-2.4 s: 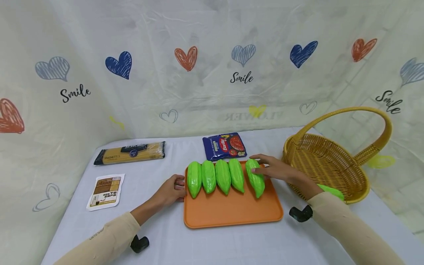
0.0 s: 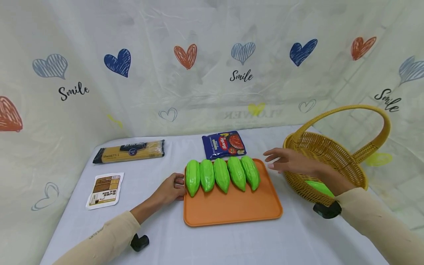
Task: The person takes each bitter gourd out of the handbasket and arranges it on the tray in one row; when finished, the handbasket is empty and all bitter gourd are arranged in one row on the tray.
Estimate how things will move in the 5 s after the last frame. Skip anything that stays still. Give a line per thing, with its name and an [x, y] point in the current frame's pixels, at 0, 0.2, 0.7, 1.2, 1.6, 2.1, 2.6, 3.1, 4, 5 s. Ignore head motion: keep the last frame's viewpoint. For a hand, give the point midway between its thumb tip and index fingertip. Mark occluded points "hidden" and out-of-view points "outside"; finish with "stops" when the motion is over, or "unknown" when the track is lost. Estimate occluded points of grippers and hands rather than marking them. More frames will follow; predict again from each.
green bitter gourd: [322, 188] [322, 188] [322, 188] [322, 188] [322, 188] [322, 188] [322, 188] [325, 189] [315, 179] [310, 168]
right hand: [272, 162] [282, 167] [308, 166] [317, 167] [317, 171] [316, 176] [314, 178] [314, 180] [311, 169] [313, 162]

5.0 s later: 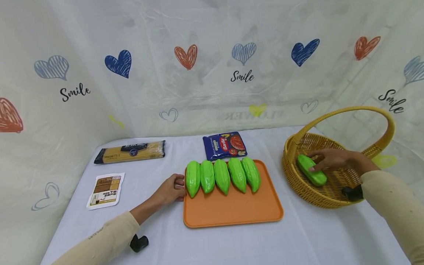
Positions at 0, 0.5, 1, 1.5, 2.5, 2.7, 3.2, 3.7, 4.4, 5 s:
green bitter gourd: [311, 170] [311, 171] [311, 168] [314, 162] [320, 159] [321, 160] [324, 167] [320, 172] [305, 175] [295, 171]
right hand: [315, 163] [317, 166] [318, 165] [321, 160] [328, 157] [329, 158] [334, 163] [333, 172] [316, 176] [302, 170]

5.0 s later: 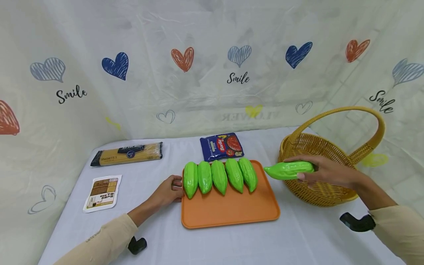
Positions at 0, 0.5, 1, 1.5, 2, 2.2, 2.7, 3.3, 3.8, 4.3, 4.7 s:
green bitter gourd: [290, 170] [284, 173] [274, 172] [266, 176] [260, 178] [260, 177] [260, 171] [260, 170] [259, 171] [261, 167] [261, 166]
right hand: [298, 169] [291, 167] [282, 165] [274, 167] [268, 164] [264, 163] [264, 153] [263, 155] [262, 158] [262, 155] [264, 153]

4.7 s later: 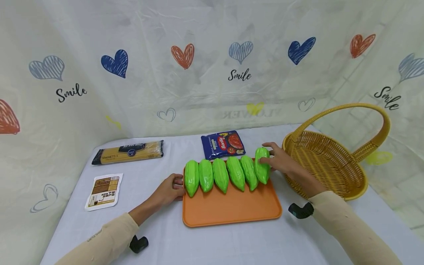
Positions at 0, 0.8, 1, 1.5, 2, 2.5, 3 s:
right hand: [266, 151] [265, 157] [265, 157] [264, 161] [263, 162] [264, 163] [266, 165]

